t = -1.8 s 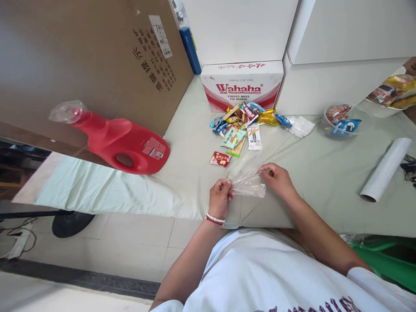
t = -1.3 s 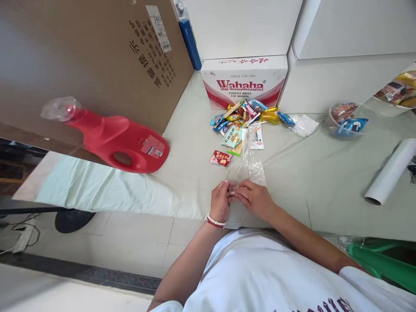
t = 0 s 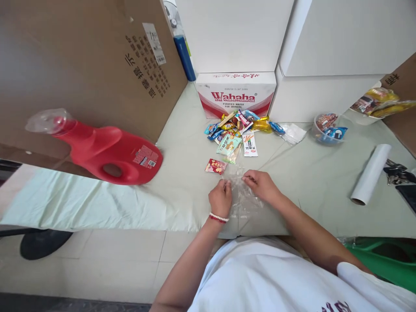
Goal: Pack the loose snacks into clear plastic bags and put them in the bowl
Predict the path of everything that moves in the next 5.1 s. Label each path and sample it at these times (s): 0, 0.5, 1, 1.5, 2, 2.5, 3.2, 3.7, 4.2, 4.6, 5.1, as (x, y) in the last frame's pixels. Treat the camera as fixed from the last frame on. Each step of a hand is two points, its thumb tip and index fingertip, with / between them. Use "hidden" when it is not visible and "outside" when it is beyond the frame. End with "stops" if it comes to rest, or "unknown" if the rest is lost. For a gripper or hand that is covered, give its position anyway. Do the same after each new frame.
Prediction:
clear plastic sheet: (242, 192) (256, 200) (258, 197) (263, 188) (259, 193) (257, 194) stops
green-edged cracker packet: (234, 153) (234, 153) (234, 153) (234, 153) (234, 153) (230, 154) (227, 134) (225, 122) (250, 173) (254, 185) (254, 185)
green-edged cracker packet: (226, 119) (226, 119) (226, 119) (226, 119) (226, 119) (226, 119) (226, 119) (224, 121) (256, 170) (267, 171) (252, 187)
left hand: (231, 181)/(230, 185) (227, 184)/(225, 182) (238, 180)/(239, 183) (230, 175)/(224, 168) (240, 190)/(234, 174) (239, 196)/(234, 180) (240, 196)/(235, 179) (240, 195)/(235, 179) (240, 195)/(234, 178) (241, 197)/(232, 178) (235, 194)/(231, 179)
right hand: (245, 177)/(245, 178) (283, 190)/(283, 186) (261, 181)/(257, 183) (288, 162)/(287, 160) (281, 187)/(278, 175) (237, 153)/(227, 151) unknown

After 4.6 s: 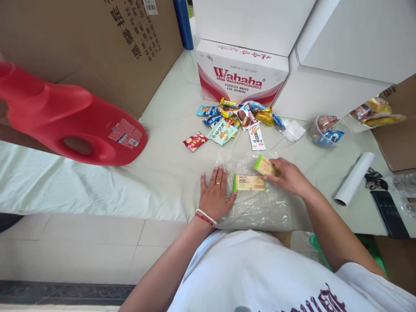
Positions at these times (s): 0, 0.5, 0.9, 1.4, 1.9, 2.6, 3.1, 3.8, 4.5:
clear plastic sheet: (255, 196) (255, 196) (255, 196) (255, 196) (248, 186) (249, 174) (251, 173) (254, 181) (252, 182)
green-edged cracker packet: (265, 167) (248, 182) (254, 175) (253, 178) (253, 178) (253, 178) (253, 178) (245, 181) (247, 182)
left hand: (234, 191)/(226, 170) (229, 187)/(225, 171) (224, 188)/(219, 170) (214, 195)/(222, 183) (217, 201)/(218, 205) (226, 192)/(239, 181) (244, 185)/(252, 177) (229, 171)/(226, 154) (223, 184)/(220, 180)
right hand: (264, 177)/(264, 166) (253, 191)/(250, 179) (259, 185)/(257, 175) (269, 211)/(266, 206) (281, 216)/(277, 220) (265, 157)/(261, 154) (249, 158)/(248, 159) (250, 188)/(241, 188) (249, 194)/(240, 188)

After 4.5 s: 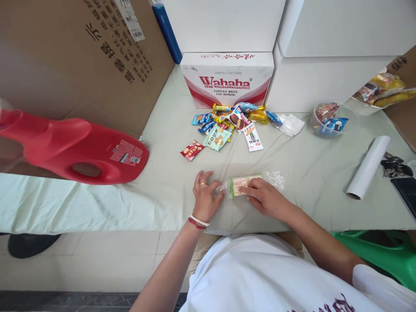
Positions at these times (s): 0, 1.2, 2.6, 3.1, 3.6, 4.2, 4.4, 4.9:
clear plastic sheet: (250, 185) (237, 182) (315, 146) hidden hidden (350, 111) stops
green-edged cracker packet: (243, 187) (236, 183) (316, 149) hidden hidden (350, 112) stops
green-edged cracker packet: (243, 185) (236, 181) (316, 146) hidden hidden (350, 110) stops
clear plastic sheet: hidden hidden hidden hidden (293, 121) (305, 119) (319, 120) (252, 170)
left hand: (222, 189)/(219, 186) (242, 199)/(247, 183) (226, 204)/(229, 191) (203, 201)/(203, 194) (202, 201)/(205, 197) (200, 202)/(204, 200) (209, 200)/(210, 198) (247, 173)/(243, 175)
right hand: (249, 197)/(238, 192) (246, 179)/(245, 182) (329, 153)/(327, 144) unknown

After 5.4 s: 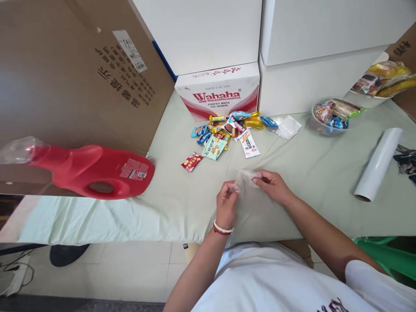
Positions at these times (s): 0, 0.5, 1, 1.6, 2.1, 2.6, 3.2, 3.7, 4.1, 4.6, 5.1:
clear plastic sheet: (246, 181) (246, 182) (250, 180) (244, 177) (248, 182) (252, 178) (249, 184) (249, 194) (248, 189) stops
left hand: (241, 189)/(238, 191) (225, 184)/(227, 189) (240, 190)/(238, 191) (235, 188)/(229, 192) (247, 200)/(239, 198) (216, 188)/(210, 179) (197, 164)/(199, 159) (235, 188)/(241, 186) (231, 184)/(240, 173) (230, 183)/(237, 171) (233, 184)/(242, 172)
right hand: (252, 182)/(251, 181) (261, 171)/(260, 172) (262, 173)/(260, 177) (260, 176)/(262, 179) (253, 178)/(254, 176) (262, 170)/(264, 173) (260, 174)/(261, 176) (257, 192)/(261, 192) (259, 191)/(264, 191) (268, 174)/(267, 177) (261, 176)/(258, 175)

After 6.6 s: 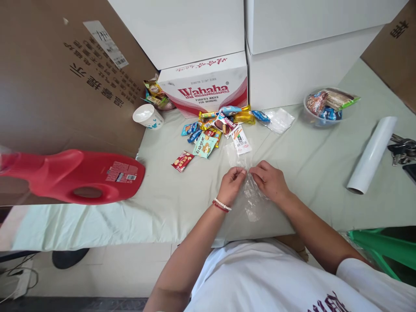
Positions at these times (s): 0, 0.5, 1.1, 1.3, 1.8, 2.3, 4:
clear plastic sheet: (249, 186) (251, 190) (256, 184) (256, 186) (247, 184) (227, 183) (234, 192)
left hand: (245, 173)/(246, 176) (248, 170)/(245, 172) (247, 170)/(248, 174) (250, 174)/(249, 174) (229, 173)/(226, 174) (201, 177)/(200, 179) (221, 186)/(228, 177)
right hand: (255, 174)/(248, 174) (251, 179)/(245, 180) (253, 170)/(255, 172) (251, 173)/(252, 174) (263, 164)/(266, 166) (264, 168)/(268, 171) unknown

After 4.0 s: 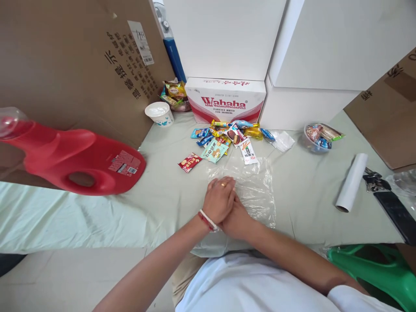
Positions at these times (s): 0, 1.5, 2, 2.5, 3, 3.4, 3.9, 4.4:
clear plastic sheet: (250, 195) (235, 208) (235, 208) (232, 203) (235, 188) (232, 183) stops
white chocolate-cake snack packet: (235, 135) (238, 194) (236, 192) stops
left hand: (230, 190)/(236, 183) (223, 190)/(224, 175) (211, 209)/(221, 201) (215, 244)/(220, 216) (213, 205)/(215, 194) (208, 189)/(209, 195) (210, 182)/(203, 172) (215, 178)/(205, 167)

